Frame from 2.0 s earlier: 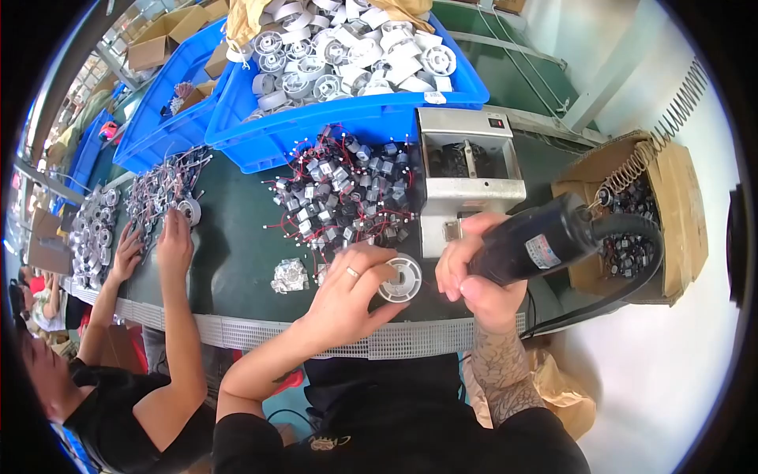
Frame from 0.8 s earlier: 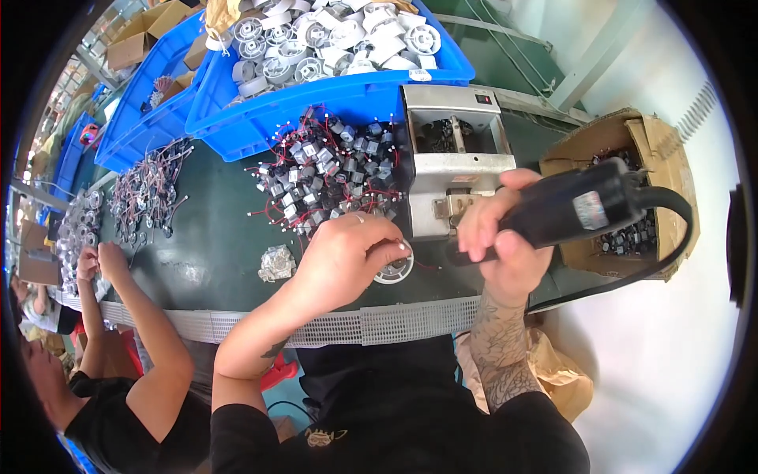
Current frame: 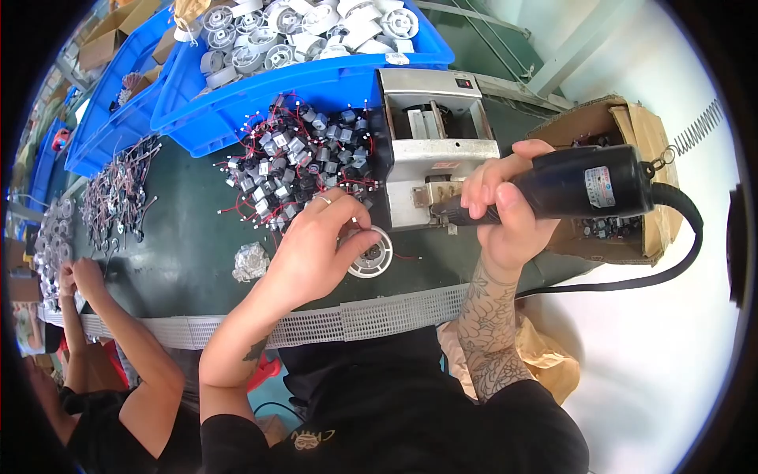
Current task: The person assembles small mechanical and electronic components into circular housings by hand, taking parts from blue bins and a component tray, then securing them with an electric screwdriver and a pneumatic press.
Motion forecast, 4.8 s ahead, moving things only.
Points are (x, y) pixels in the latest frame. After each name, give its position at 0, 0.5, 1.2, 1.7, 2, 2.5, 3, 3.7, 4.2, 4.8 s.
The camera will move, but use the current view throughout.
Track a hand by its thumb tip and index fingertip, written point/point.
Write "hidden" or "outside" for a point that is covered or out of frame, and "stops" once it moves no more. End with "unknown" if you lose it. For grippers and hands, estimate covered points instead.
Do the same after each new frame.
black electric screwdriver: (563, 185) (558, 208) (510, 203) (501, 225) (535, 209) (513, 200) (471, 192) (516, 189) (516, 184) (552, 189)
round white plastic housing: (368, 252) (358, 255) (352, 254) (348, 256) (339, 264) (218, 219) (136, 184) hidden hidden hidden
small motor with red wires: hidden hidden hidden hidden hidden hidden hidden hidden (281, 155) (369, 249)
left hand: (369, 239)/(361, 227) (370, 243)/(364, 232) (374, 244)/(367, 223) (373, 242)/(378, 220) (362, 245)/(368, 235) (173, 168)/(167, 147) (276, 28)/(260, 17) (377, 283)/(369, 252) (284, 150)/(284, 143) (369, 234)/(367, 219)
right hand: (495, 187)/(519, 135) (499, 273)/(480, 129) (424, 260)/(419, 135) (389, 266)/(395, 175) (462, 265)/(464, 148) (428, 252)/(445, 175) (400, 236)/(411, 175) (440, 225)/(450, 159) (439, 218)/(448, 157) (486, 209)/(493, 145)

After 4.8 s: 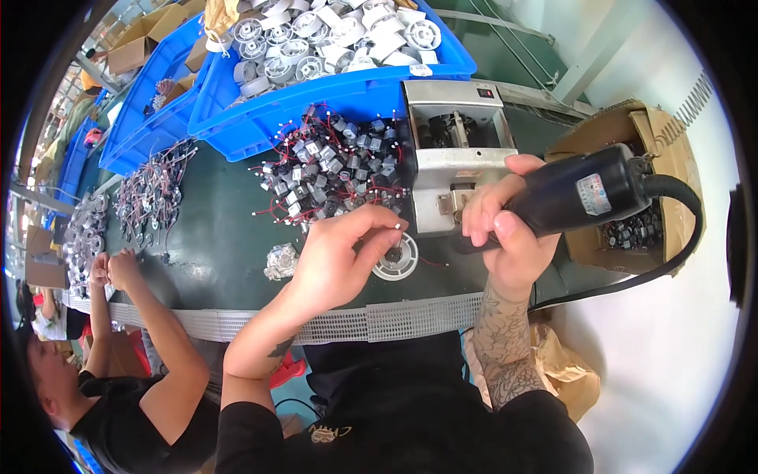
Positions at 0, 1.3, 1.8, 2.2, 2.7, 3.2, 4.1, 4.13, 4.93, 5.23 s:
black electric screwdriver: (566, 196) (539, 203) (522, 218) (605, 220) (586, 181) (587, 199) (580, 193) (581, 196) (597, 201) (585, 186)
round white plastic housing: (393, 256) (389, 256) (386, 255) (330, 253) (193, 196) (193, 196) hidden hidden hidden hidden
round white plastic housing: hidden hidden hidden hidden hidden hidden (385, 147) (389, 191) (396, 253) (396, 253)
small motor with red wires: (393, 252) (394, 255) (392, 255) (326, 252) hidden hidden hidden hidden hidden hidden
left hand: (394, 239)/(393, 224) (399, 250)/(400, 235) (395, 252)/(399, 225) (311, 241)/(311, 231) (386, 281)/(410, 261) (438, 285)/(445, 273) (371, 180)/(380, 152) (371, 210)/(380, 183) (390, 276)/(395, 251) (408, 272)/(390, 248)
right hand: (501, 215)/(509, 153) (435, 251)/(443, 158) (403, 263)/(412, 190) (568, 262)/(547, 144) (505, 213)/(513, 139) (525, 229)/(527, 155) (508, 216)/(528, 155) (506, 218)/(526, 156) (527, 202)/(551, 148) (518, 189)/(534, 139)

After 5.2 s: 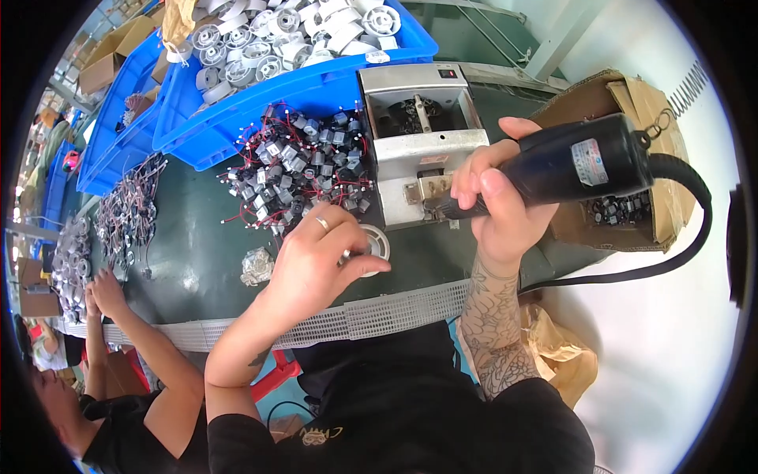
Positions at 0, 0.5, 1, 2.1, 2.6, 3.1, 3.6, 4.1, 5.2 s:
black electric screwdriver: (563, 165) (557, 171) (563, 188) (450, 211) (524, 193) (495, 181) (512, 186) (513, 187) (566, 177)
round white plastic housing: (367, 249) (366, 250) (366, 250) (360, 252) (197, 219) hidden hidden hidden hidden
round white plastic housing: hidden hidden hidden hidden hidden hidden (267, 108) (362, 251) (360, 251)
small motor with red wires: (359, 251) (366, 250) (364, 250) (359, 251) (196, 219) hidden hidden hidden hidden
left hand: (382, 268)/(360, 245) (360, 261)/(360, 245) (368, 247)/(368, 232) (370, 240)/(374, 226) (184, 214)/(185, 206) (218, 87)/(223, 78) (279, 138)/(263, 103) (376, 275)/(368, 218) (347, 220)/(341, 213)
right hand: (487, 173)/(503, 117) (466, 204)/(484, 126) (467, 241)/(481, 125) (356, 266)/(351, 174) (483, 255)/(461, 144) (434, 238)/(426, 160) (431, 247)/(433, 162) (438, 248)/(433, 158) (502, 220)/(507, 120)

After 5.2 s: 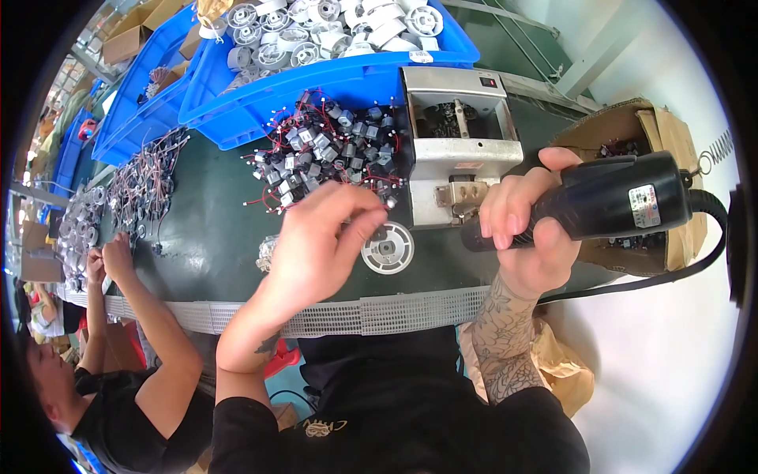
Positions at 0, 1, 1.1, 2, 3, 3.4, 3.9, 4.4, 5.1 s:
black electric screwdriver: (598, 199) (580, 194) (588, 212) (523, 217) (497, 223) (540, 228) (542, 197) (511, 178) (516, 176)
round white plastic housing: (387, 248) (387, 248) (388, 248) (384, 248) (383, 249) (372, 256) (172, 192) (160, 201) hidden
small motor with red wires: (380, 233) (388, 246) (390, 246) (391, 248) (391, 246) (386, 249) hidden hidden hidden
left hand: (377, 216)/(372, 208) (385, 238)/(380, 215) (389, 238)/(384, 214) (393, 242)/(387, 222) (395, 242)/(390, 222) (381, 239)/(387, 224) (177, 167)/(169, 160) (303, 51)/(307, 41) (300, 48)/(300, 28)
right hand: (537, 232)/(548, 137) (505, 221)/(526, 141) (511, 249)/(520, 139) (408, 263)/(418, 155) (408, 258)/(416, 160) (491, 266)/(490, 142) (464, 245)/(470, 150) (440, 218)/(447, 151) (449, 208)/(452, 145)

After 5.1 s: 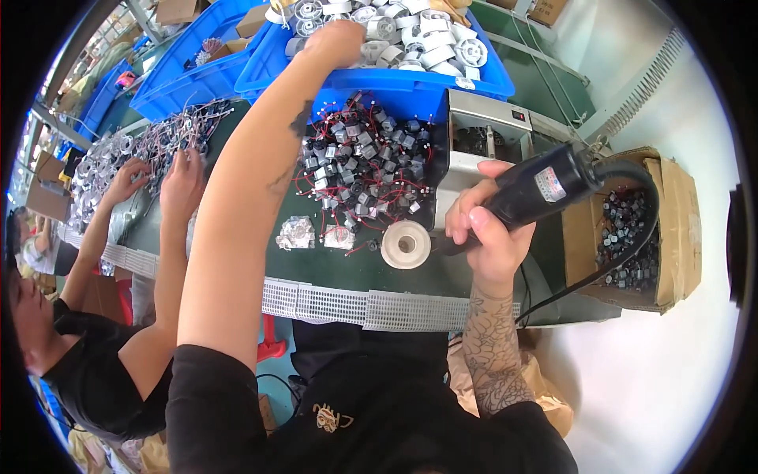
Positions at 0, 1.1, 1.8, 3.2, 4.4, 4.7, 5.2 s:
black electric screwdriver: (532, 193) (561, 204) (562, 201) (578, 220) (584, 230) (566, 215) (540, 203)
round white plastic housing: hidden (409, 240) (409, 240) (407, 244) (378, 227) (240, 160) hidden
small motor with red wires: hidden hidden (325, 183) (409, 244) (380, 226) (240, 161) hidden
left hand: (354, 52)/(358, 33) (395, 264)/(387, 210) (349, 180)/(340, 170) (412, 243)/(403, 215) (371, 211)/(369, 175) (227, 144)/(212, 123) (358, 53)/(381, 42)
right hand: (472, 211)/(482, 160) (502, 224)/(510, 162) (496, 220)/(507, 161) (521, 253)/(525, 151) (579, 267)/(567, 164) (519, 259)/(521, 175) (484, 236)/(486, 177)

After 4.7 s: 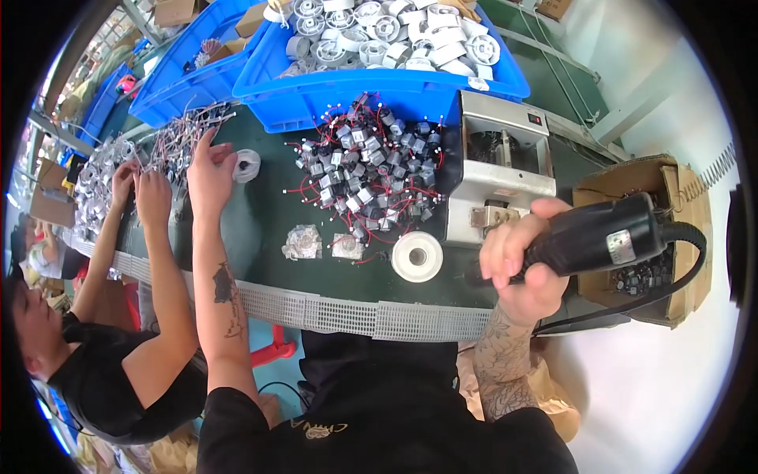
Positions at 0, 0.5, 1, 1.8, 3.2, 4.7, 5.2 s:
black electric screwdriver: (586, 238) (559, 221) (574, 229) (570, 229) (573, 228) (572, 227) (581, 230)
round white plastic housing: hidden hidden (390, 47) (422, 256) stops
left hand: (231, 149)/(215, 128) (367, 52)/(390, 40) (396, 78)/(383, 29) (356, 114)/(346, 107) (342, 104)/(340, 108) (328, 167)/(339, 124) (372, 206)/(383, 193)
right hand: (537, 283)/(542, 191) (501, 255)/(504, 190) (508, 260)/(512, 190) (506, 262)/(513, 192) (494, 263)/(511, 193) (490, 261)/(507, 195) (513, 257)/(523, 188)

